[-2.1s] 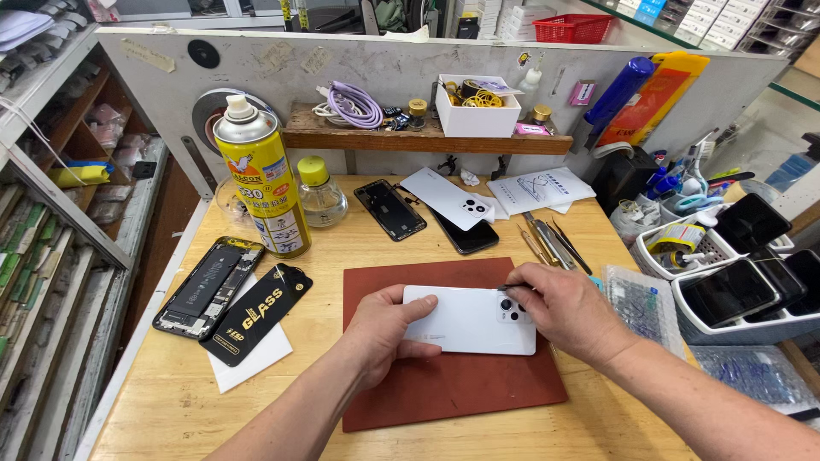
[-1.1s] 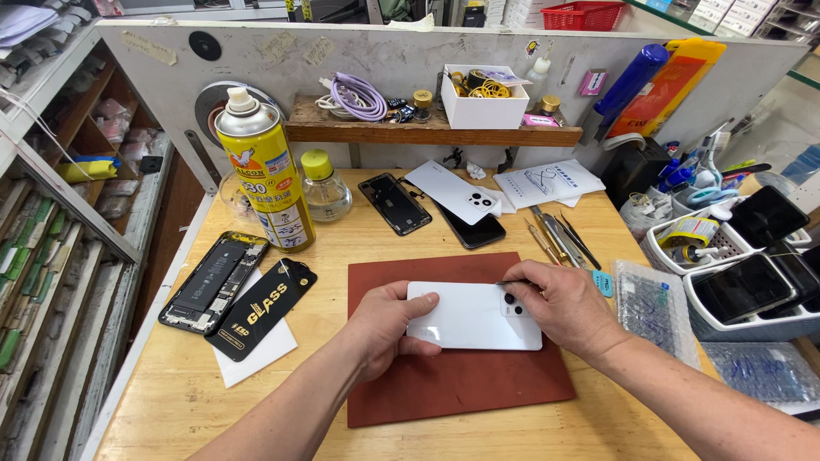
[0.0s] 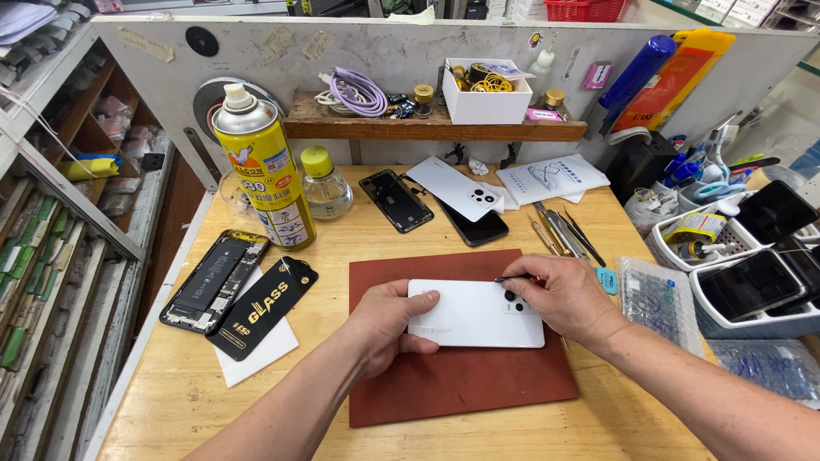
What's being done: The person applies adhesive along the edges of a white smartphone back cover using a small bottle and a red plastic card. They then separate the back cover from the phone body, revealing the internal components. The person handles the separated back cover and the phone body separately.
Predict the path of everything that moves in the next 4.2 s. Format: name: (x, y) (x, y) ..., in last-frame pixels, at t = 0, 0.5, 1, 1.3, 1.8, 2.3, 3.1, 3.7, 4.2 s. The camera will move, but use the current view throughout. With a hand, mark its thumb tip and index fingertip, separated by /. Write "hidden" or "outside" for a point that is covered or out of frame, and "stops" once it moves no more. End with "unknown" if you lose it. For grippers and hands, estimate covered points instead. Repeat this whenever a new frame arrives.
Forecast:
white smartphone: (475, 314) (476, 315) (476, 314) (476, 313) (475, 312) (474, 313) (446, 316) stops
dark razor blade: (509, 278) (510, 276) (508, 280) (505, 278) (498, 274) (502, 275) (471, 281) stops
left hand: (435, 292)/(442, 297) (436, 293)/(442, 294) (436, 292)/(442, 297) (437, 291)/(444, 295) (437, 291)/(442, 294) (437, 290)/(441, 292) (408, 305)/(387, 275) (411, 312)/(389, 282) (422, 311)/(391, 278)
right hand: (508, 287)/(507, 283) (504, 285)/(505, 282) (504, 288)/(507, 284) (501, 285)/(504, 284) (496, 281)/(498, 280) (499, 287)/(504, 287) (507, 277)/(505, 273) (499, 288)/(495, 285) (527, 238)/(530, 238)

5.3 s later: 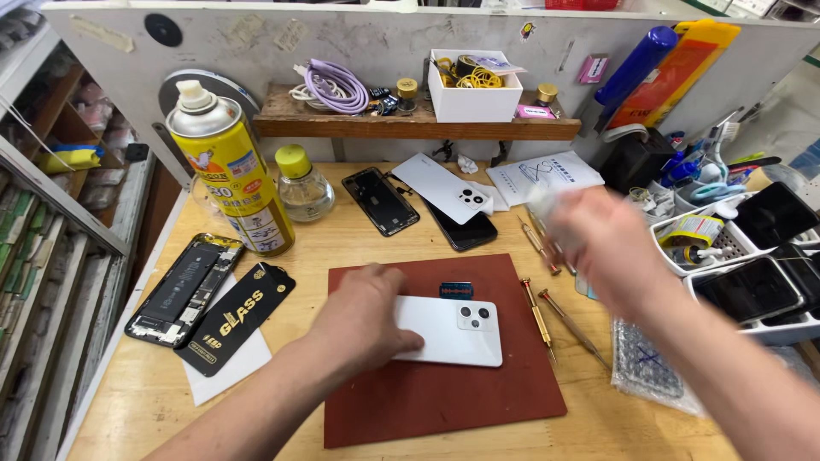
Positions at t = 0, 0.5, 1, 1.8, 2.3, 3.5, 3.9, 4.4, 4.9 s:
small translucent dropper bottle: (546, 207) (504, 304) (495, 306) (427, 223) (411, 223) stops
red-orange plastic card: (662, 83) (662, 83) (662, 83) (662, 83) (662, 83) (689, 39) (578, 217) (538, 299) (528, 332)
left hand: (418, 346)/(398, 288) (424, 375)/(409, 312) (424, 377)/(410, 305) (438, 233)/(428, 229) (408, 222)/(377, 206) (597, 169)/(585, 175) (551, 229)/(545, 182) (481, 257)/(480, 266) (479, 277)/(470, 292)
right hand: (558, 213)/(544, 204) (507, 288)/(506, 314) (498, 290)/(496, 316) (468, 265)/(467, 247) (525, 227)/(518, 223) (730, 20)/(723, 20) (582, 184)/(579, 167) (511, 268)/(491, 250) (490, 303)/(481, 301)

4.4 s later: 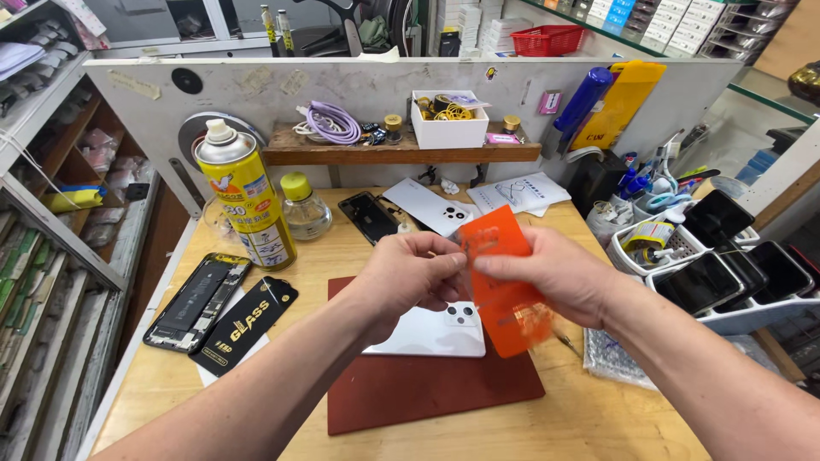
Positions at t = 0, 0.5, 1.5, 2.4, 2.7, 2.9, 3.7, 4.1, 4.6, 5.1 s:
red-orange plastic card: (505, 282) (501, 311) (498, 326) (490, 309) (479, 299) (484, 308) (508, 288) (478, 279) (496, 282) (487, 273)
left hand: (460, 257)/(460, 265) (460, 275)/(454, 289) (456, 292)/(453, 297) (457, 281)/(458, 285) (446, 279)/(448, 281) (443, 291)/(439, 285) (401, 317)/(397, 293) (392, 330)/(397, 298) (382, 330)/(384, 303) (411, 338)/(396, 297)
right hand: (484, 262)/(469, 252) (470, 294)/(464, 295) (561, 237)/(562, 235) (456, 269)/(455, 222) (453, 287)/(443, 277) (455, 297)/(449, 292) (490, 273)/(470, 260) (485, 295)/(483, 292) (494, 300)/(504, 292) (486, 290)/(493, 291)

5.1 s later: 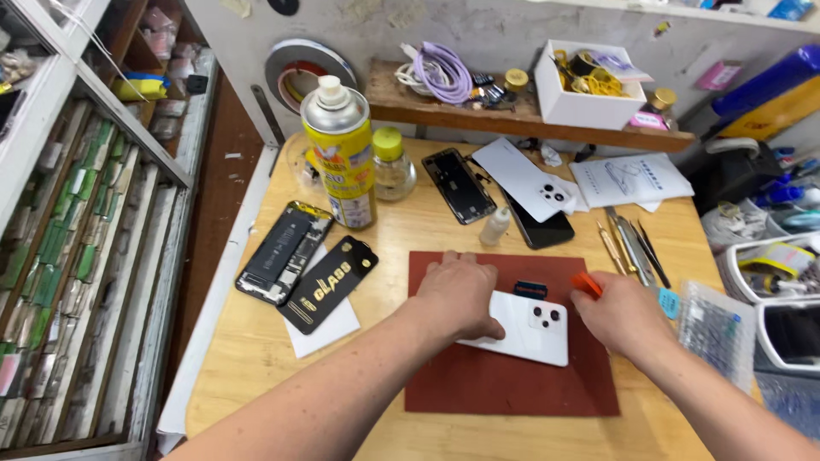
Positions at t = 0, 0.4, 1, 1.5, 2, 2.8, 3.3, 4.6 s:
white smartphone: (510, 325) (510, 325) (510, 325) (518, 315) (529, 312) (533, 317) (524, 316) (516, 312)
dark razor blade: (530, 289) (530, 289) (530, 289) (530, 289) (530, 289) (551, 284) (548, 276) hidden
red-orange plastic card: (587, 284) (595, 288) (596, 282) (593, 269) (595, 262) (602, 296) (577, 287) (565, 283)
left hand: (495, 340)/(480, 288) (497, 371)/(492, 294) (488, 369)/(492, 294) (514, 346)/(499, 288) (530, 317)/(517, 287) (542, 295)/(538, 287) (536, 289)/(531, 284) (484, 225)/(477, 233)
right hand: (575, 296)/(579, 294) (581, 299)/(585, 302) (581, 291)/(586, 293) (578, 281)/(586, 278) (585, 276)/(581, 271) (587, 300)/(583, 288) (566, 296)/(566, 287) (561, 303)/(560, 291)

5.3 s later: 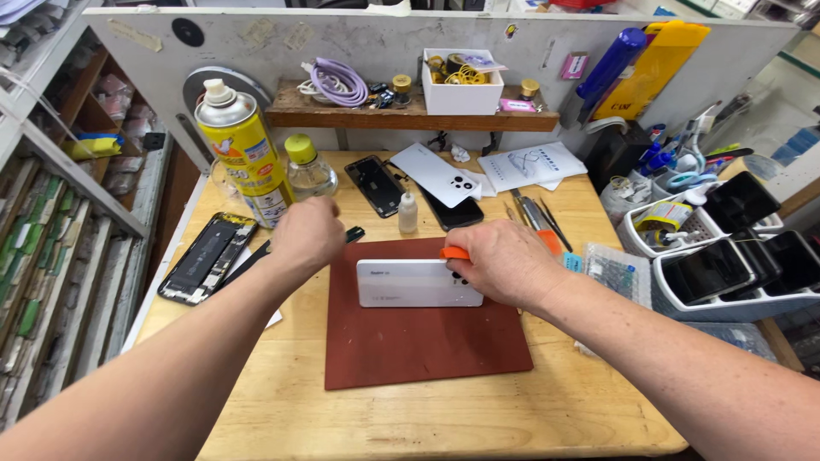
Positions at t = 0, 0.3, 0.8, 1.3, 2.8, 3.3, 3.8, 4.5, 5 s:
white smartphone: (419, 283) (422, 272) (439, 239) (431, 236) stops
red-orange plastic card: (459, 254) (467, 238) (509, 278) (508, 278) (506, 282) (482, 256) (480, 264) (479, 267) (476, 274)
left hand: (338, 231)/(338, 230) (397, 260)/(398, 258) (450, 217)/(439, 199) (445, 262)/(428, 225) (457, 277)/(413, 247) stops
right hand: (450, 266)/(456, 260) (459, 256)/(462, 240) (477, 265)/(480, 262) (472, 259)/(475, 264) (466, 272)/(473, 277) (465, 269)/(472, 275) (466, 279)/(472, 286) (467, 286)/(475, 289) (467, 295)/(473, 294)

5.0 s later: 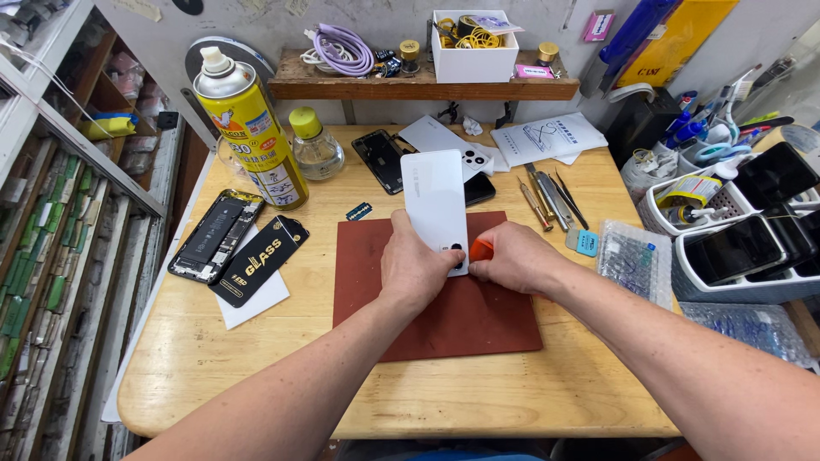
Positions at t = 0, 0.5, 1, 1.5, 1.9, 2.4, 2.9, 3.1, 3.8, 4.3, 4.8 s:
white smartphone: (434, 214) (434, 214) (413, 213) (405, 214) (409, 236) (395, 244) stops
red-orange plastic card: (482, 251) (501, 260) (521, 270) (512, 242) (480, 200) (478, 207) (483, 209) (489, 209) (488, 216) (490, 214) (517, 250)
left hand: (462, 255)/(416, 226) (461, 256)/(415, 227) (417, 224)/(415, 221) (418, 222)/(414, 212) (373, 219)/(367, 219) (454, 241)/(457, 223) (451, 245)/(452, 229) (450, 241)/(453, 228) (453, 243)/(455, 227) (456, 263)/(453, 228) (458, 265)/(454, 228)
right hand: (472, 273)/(478, 272) (477, 268)/(479, 270) (469, 257)/(474, 259) (466, 238)/(467, 230) (478, 226)/(474, 214) (476, 231)/(471, 218) (474, 228)/(477, 218) (478, 232)/(480, 227) (475, 237)/(485, 232) stops

